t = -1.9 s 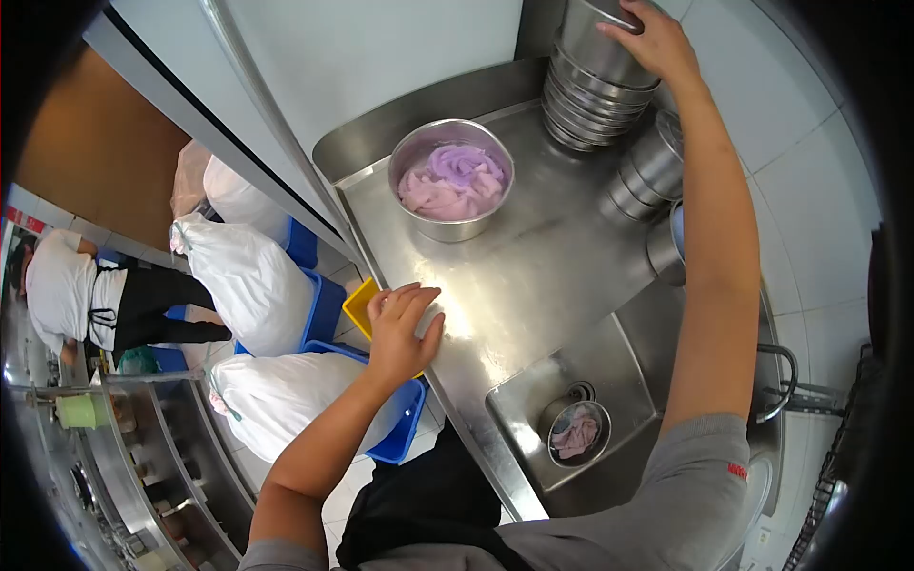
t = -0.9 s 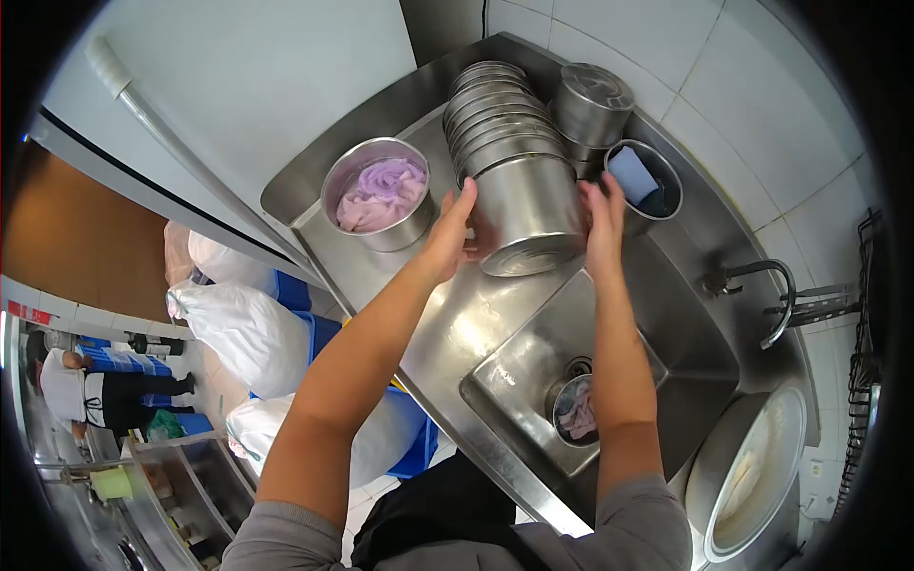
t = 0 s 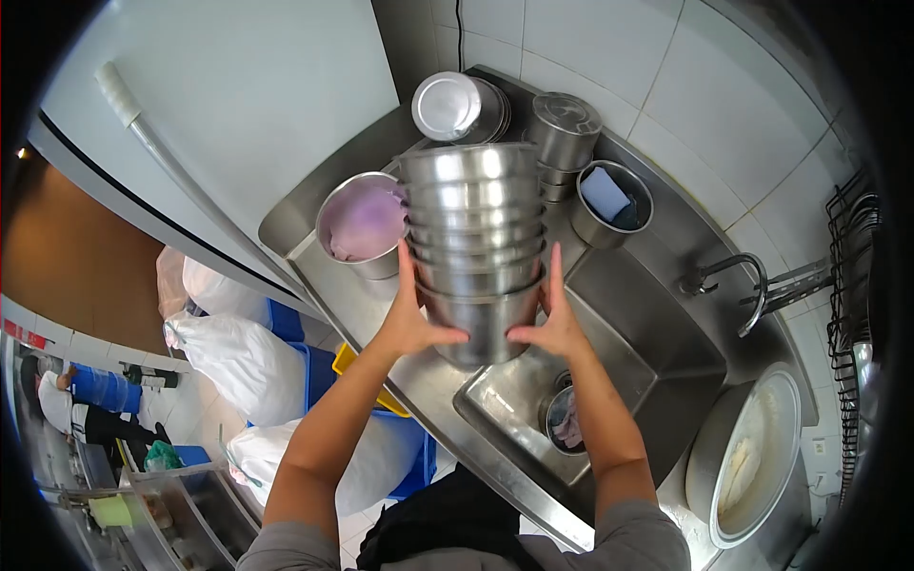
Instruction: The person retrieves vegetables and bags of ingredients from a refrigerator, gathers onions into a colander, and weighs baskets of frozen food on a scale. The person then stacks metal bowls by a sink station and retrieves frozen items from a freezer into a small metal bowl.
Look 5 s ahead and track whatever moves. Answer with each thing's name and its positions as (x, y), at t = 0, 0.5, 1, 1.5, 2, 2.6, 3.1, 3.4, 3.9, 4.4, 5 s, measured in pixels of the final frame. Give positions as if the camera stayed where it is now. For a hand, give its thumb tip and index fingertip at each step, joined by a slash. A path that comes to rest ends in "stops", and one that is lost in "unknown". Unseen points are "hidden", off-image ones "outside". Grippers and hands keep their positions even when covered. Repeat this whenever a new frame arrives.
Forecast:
stack of large steel bowls: (476, 250) (433, 270) (448, 286) stops
nested medium steel bowls: (468, 108) (468, 108) (440, 122) (472, 129) (408, 61) (428, 254) stops
pair of nested steel bowls: (448, 107) (448, 107) (411, 149) (467, 163) (476, 157) (487, 151) (409, 47) (167, 510) outside outside outside
small steel bowl: hidden hidden hidden hidden hidden (486, 139) outside (150, 403) (357, 531) (350, 555) (351, 562)
left hand: (467, 331)/(400, 240) (417, 356)/(408, 328) (404, 356)/(401, 341) (405, 352)/(392, 332) (402, 348)/(388, 330) (270, 241)/(267, 229) (284, 127)/(284, 117) (80, 385)/(114, 317) (344, 499)/(355, 503) (329, 526)/(340, 526) (320, 536)/(331, 538)
right hand: (511, 328)/(558, 242) (519, 293)/(542, 231) (450, 159)/(476, 127) (493, 157)/(497, 152) (565, 64)/(550, 59) (475, 184)/(493, 174) outside/(491, 14) (217, 501)/(225, 519) (351, 560)/(368, 555) outside (364, 566)/(365, 563)

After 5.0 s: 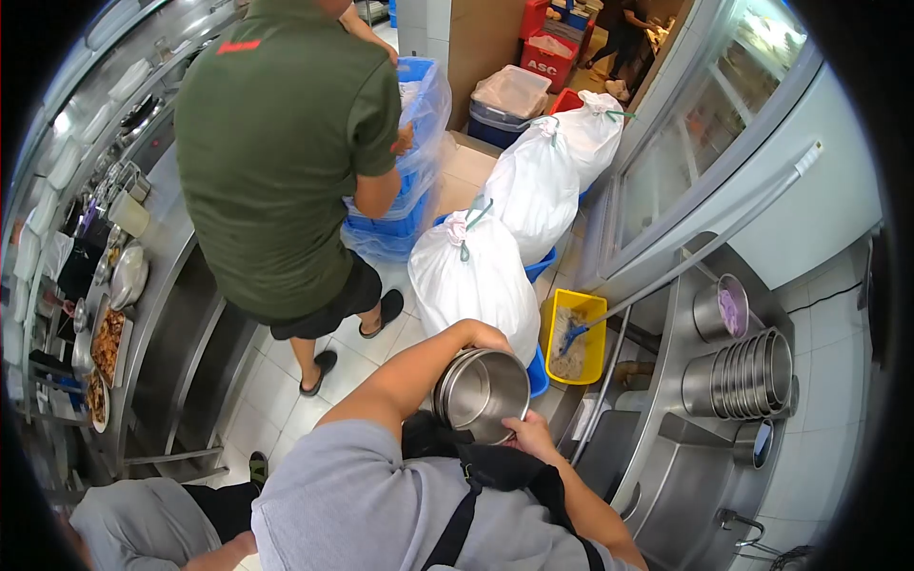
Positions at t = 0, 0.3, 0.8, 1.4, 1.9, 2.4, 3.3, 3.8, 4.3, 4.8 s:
pair of nested steel bowls: (460, 393) (457, 397) (483, 386) (627, 369) (825, 363) (731, 303) (781, 378) (757, 397) hidden hidden
small steel bowl: (488, 397) (498, 402) (556, 400) (655, 510) (674, 468) (706, 397) (686, 476) (601, 389) (447, 289) (410, 158)
left hand: (510, 356)/(503, 366) (522, 364)/(515, 374) (516, 353)/(513, 359) (569, 307)/(577, 304) (814, 310)/(813, 311) (708, 254)/(713, 250) (747, 387)/(740, 371) (492, 337)/(491, 335) (328, 286)/(332, 283) (282, 177)/(286, 181)
right hand: (503, 414)/(502, 412) (519, 432)/(519, 422) (588, 432)/(593, 424) (649, 541)/(651, 541) (673, 495)/(676, 491) (703, 424)/(702, 432) (683, 501)/(689, 495) (623, 412)/(626, 409) (476, 294)/(474, 287) (434, 152)/(436, 149)

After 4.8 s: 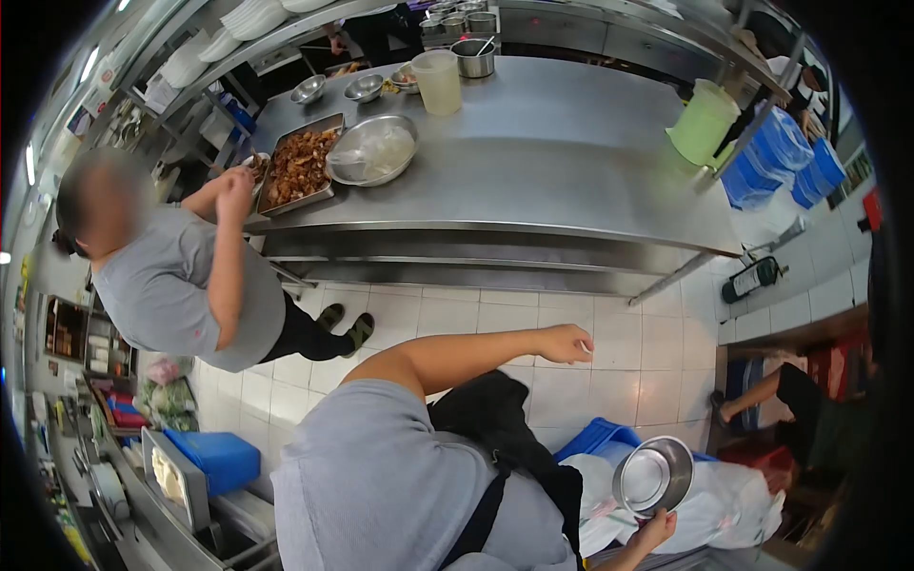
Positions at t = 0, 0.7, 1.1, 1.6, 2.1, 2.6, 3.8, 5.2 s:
small steel bowl: (653, 477) (760, 394) (799, 327) (803, 246) (796, 208) (792, 201) (808, 204) (838, 176)
left hand: (589, 357)/(589, 349) (748, 158)/(744, 145) (770, 134)/(757, 115) (799, 182)/(800, 157) (740, 184)/(734, 181) (708, 156)/(706, 159) (797, 153)/(796, 155) (837, 167)/(835, 174)
right hand: (659, 505)/(661, 509) (765, 420)/(767, 424) (807, 344)/(808, 346) (813, 257)/(816, 260) (805, 218)/(806, 220) (799, 208)/(799, 209) (814, 213)/(815, 213) (843, 185)/(844, 185)

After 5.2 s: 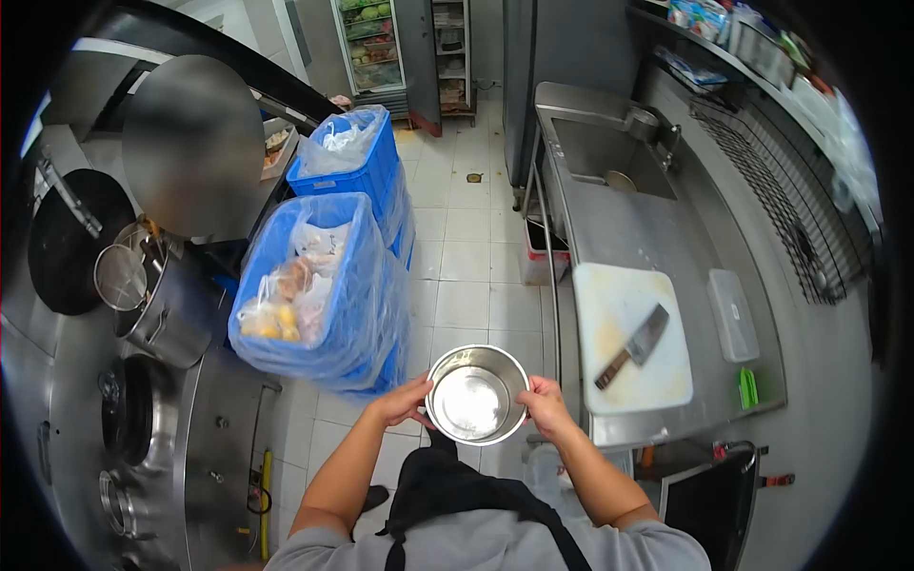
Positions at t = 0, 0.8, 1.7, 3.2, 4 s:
small steel bowl: (476, 395) (474, 164) (431, 99) (430, 73) (431, 81)
left hand: (432, 370)/(447, 371) (455, 170)/(461, 173) (416, 98)/(415, 94) (421, 73)/(416, 74) (422, 82)/(418, 83)
right hand: (517, 389)/(524, 390) (498, 155)/(503, 155) (460, 53)/(461, 53) (439, 68)/(437, 72) (441, 72)/(440, 73)

